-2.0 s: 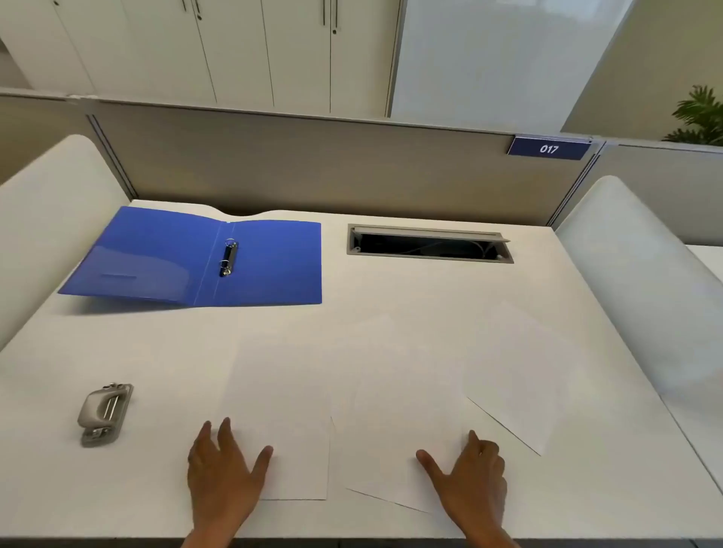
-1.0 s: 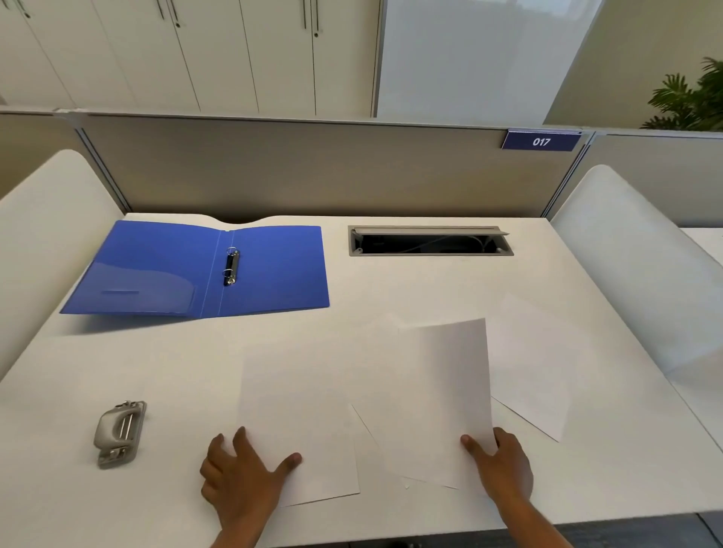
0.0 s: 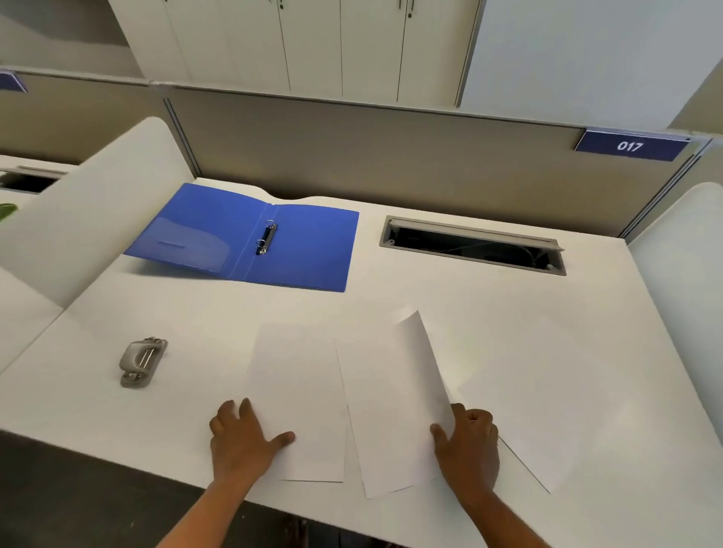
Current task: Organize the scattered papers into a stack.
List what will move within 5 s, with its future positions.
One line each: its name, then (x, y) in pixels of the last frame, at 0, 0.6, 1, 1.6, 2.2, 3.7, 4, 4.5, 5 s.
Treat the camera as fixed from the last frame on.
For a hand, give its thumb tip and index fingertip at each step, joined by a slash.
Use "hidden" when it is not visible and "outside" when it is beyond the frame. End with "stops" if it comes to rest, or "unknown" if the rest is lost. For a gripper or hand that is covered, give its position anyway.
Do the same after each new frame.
white paper sheet: (398, 404) (414, 402) (411, 393) (367, 409) (370, 402) (376, 332) (368, 340) (367, 342) (378, 347)
white paper sheet: (296, 398) (298, 397) (313, 388) (316, 391) hidden hidden hidden hidden hidden
left hand: (296, 429)/(244, 399) (285, 423)/(250, 394) (292, 415)/(268, 384) (321, 429)/(316, 395) (314, 419)/(315, 384) (322, 318)/(322, 311) (325, 316)/(321, 299) (324, 323)/(316, 304) (332, 348)/(327, 328)
right hand: (436, 429)/(452, 418) (458, 439)/(465, 427) (453, 445)/(461, 431) (416, 434)/(429, 425) (386, 399)/(398, 405) (410, 339)/(417, 338) (404, 334)/(424, 320) (408, 344)/(415, 334) (406, 366)/(406, 357)

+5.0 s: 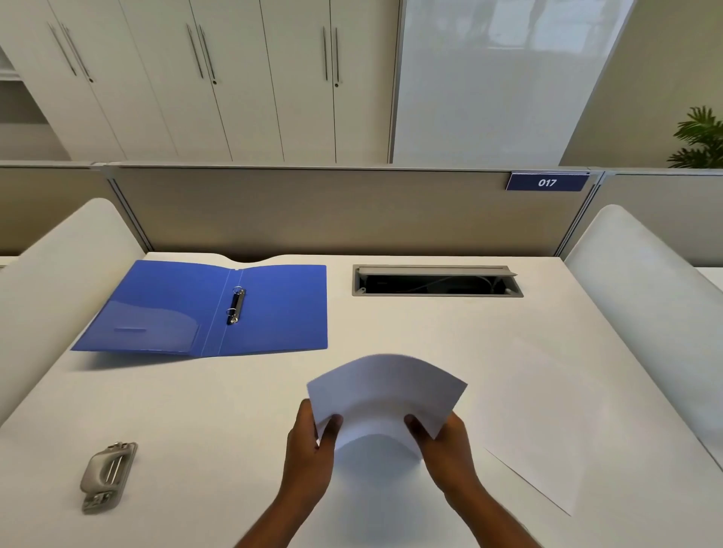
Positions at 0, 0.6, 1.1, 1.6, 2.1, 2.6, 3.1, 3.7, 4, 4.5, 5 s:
white paper sheet: (382, 401) (337, 455) (344, 454) (356, 460) (361, 461) (359, 440) (381, 384) (388, 386) (387, 395) (392, 370) (362, 409)
white paper sheet: (540, 420) (536, 419) (430, 411) (402, 442) hidden hidden hidden hidden hidden hidden hidden
left hand: (337, 413)/(327, 392) (292, 457)/(286, 448) (298, 452)/(293, 438) (300, 456)/(294, 451) (308, 457)/(309, 440) (310, 440)/(281, 436) (333, 390)/(326, 371) (340, 382)/(329, 367) (344, 398)/(330, 377) (323, 410)/(313, 401) (290, 403)/(291, 399)
right hand: (412, 415)/(411, 406) (462, 448)/(491, 426) (429, 462)/(428, 441) (418, 487)/(424, 454) (400, 492)/(430, 453) (409, 460)/(406, 442) (421, 398)/(421, 384) (424, 385)/(432, 370) (421, 401)/(420, 391) (414, 400)/(417, 383) (444, 407)/(441, 394)

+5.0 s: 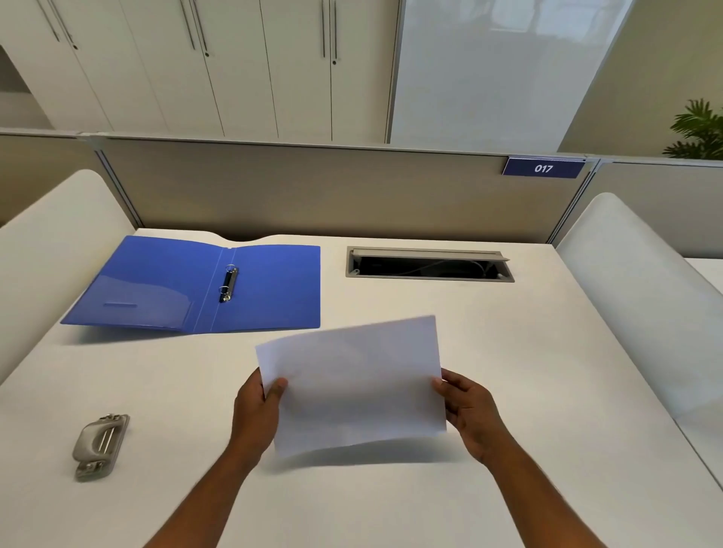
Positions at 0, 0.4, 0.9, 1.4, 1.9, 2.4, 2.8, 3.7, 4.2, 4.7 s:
white paper sheet: (354, 384) (367, 359) (369, 384) (364, 387) (352, 411) (370, 415) (384, 354) (374, 378) (369, 395) (363, 406)
left hand: (282, 378)/(283, 373) (298, 368)/(293, 357) (307, 384)/(299, 374) (315, 385)/(314, 380) (320, 404)/(316, 392) (331, 396)/(322, 393) (335, 363)/(324, 346) (329, 381)/(325, 362) (323, 397)/(319, 389) (316, 407)/(316, 402)
right hand: (434, 383)/(430, 372) (426, 370)/(431, 360) (427, 388)/(434, 379) (426, 393)/(437, 396) (403, 413)/(405, 407) (415, 391)/(417, 377) (422, 355)/(429, 345) (406, 394)/(404, 392) (401, 400)/(402, 391) (397, 405)/(395, 400)

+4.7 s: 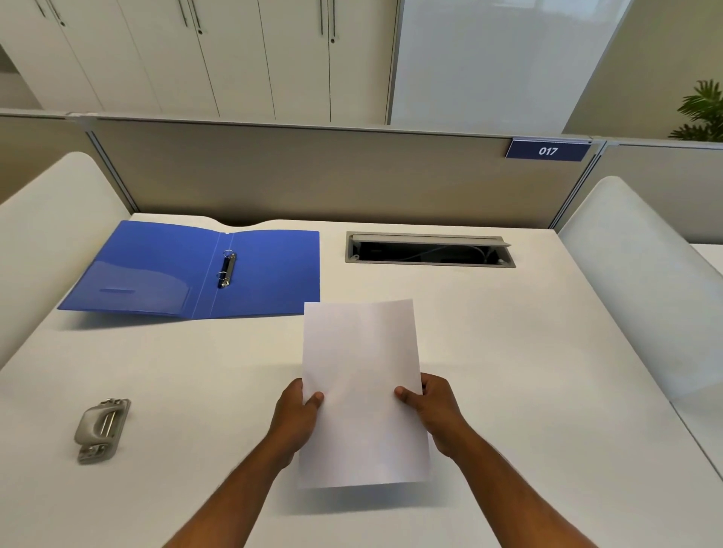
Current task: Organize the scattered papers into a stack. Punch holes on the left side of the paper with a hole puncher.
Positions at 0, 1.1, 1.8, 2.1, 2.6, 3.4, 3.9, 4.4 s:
white paper sheet: (363, 391) (319, 414) (306, 420) (315, 416) (381, 420) (416, 433) (407, 428) (398, 426)
metal hole puncher: (103, 429) (103, 429) (103, 425) (157, 407) (291, 402) (342, 422) stops
left hand: (316, 392)/(316, 387) (155, 410)/(155, 398) (121, 409)/(97, 425) (170, 387)/(167, 405) (289, 394)/(293, 401) (340, 409)/(325, 412) (341, 414)/(329, 417) (339, 415)/(330, 417)
right hand: (396, 390)/(394, 385) (349, 410)/(350, 406) (335, 417)/(336, 413) (345, 415)/(346, 412) (411, 423)/(411, 421) (444, 435)/(444, 433) (435, 426)/(435, 424) (426, 425)/(426, 424)

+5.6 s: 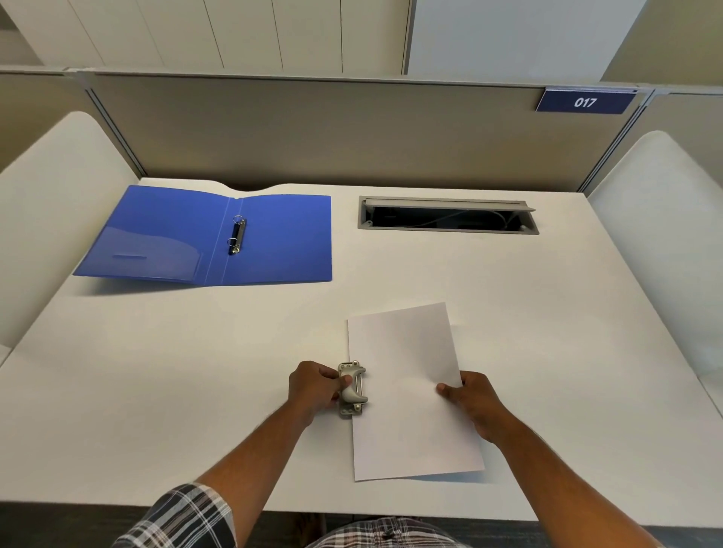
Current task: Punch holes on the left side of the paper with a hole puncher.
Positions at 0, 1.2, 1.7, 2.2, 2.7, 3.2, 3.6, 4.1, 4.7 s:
white paper sheet: (409, 391) (408, 396) (408, 394) (407, 393) (408, 392) (410, 392) (417, 390) (429, 387) (446, 383)
right hand: (436, 388)/(436, 385) (435, 388)/(436, 387) (435, 388)/(435, 387) (436, 389)/(436, 387) (436, 388)/(436, 387) (437, 389)/(437, 387) (445, 389)/(445, 386) (457, 387)/(458, 385) (478, 380)/(478, 377)

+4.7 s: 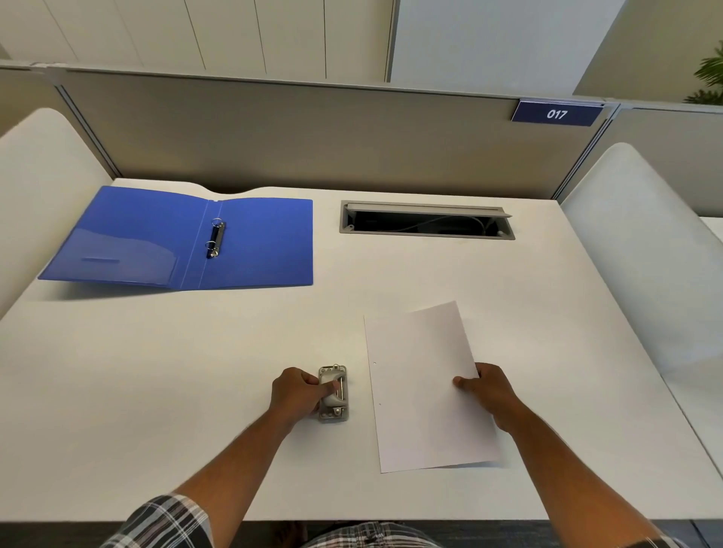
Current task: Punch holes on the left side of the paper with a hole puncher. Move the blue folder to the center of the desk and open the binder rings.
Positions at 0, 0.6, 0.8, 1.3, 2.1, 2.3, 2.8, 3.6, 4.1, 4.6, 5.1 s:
metal hole puncher: (332, 393) (333, 393) (333, 393) (318, 392) (184, 395) (172, 396) (168, 400) stops
blue ring binder folder: (195, 242) (195, 242) (195, 242) (195, 242) (195, 242) (195, 242) (195, 242) (195, 242) (191, 243) (210, 281) (259, 331)
left hand: (339, 387)/(321, 393) (335, 381)/(322, 388) (333, 383)/(324, 392) (306, 380)/(300, 395) (165, 381)/(160, 399) (153, 382)/(147, 402) (157, 363)/(151, 366) (147, 276)/(141, 285) (148, 270)/(137, 270) (158, 317)/(155, 316) (131, 366)/(121, 360)
right hand: (457, 383)/(456, 380) (470, 373)/(475, 368) (428, 379)/(426, 378) (336, 390)/(329, 393) (192, 401)/(185, 403) (184, 401)/(179, 409) (210, 376)/(209, 375) (297, 281)/(321, 276) (296, 272)/(322, 269) (326, 305)/(330, 300) (380, 351)/(391, 334)

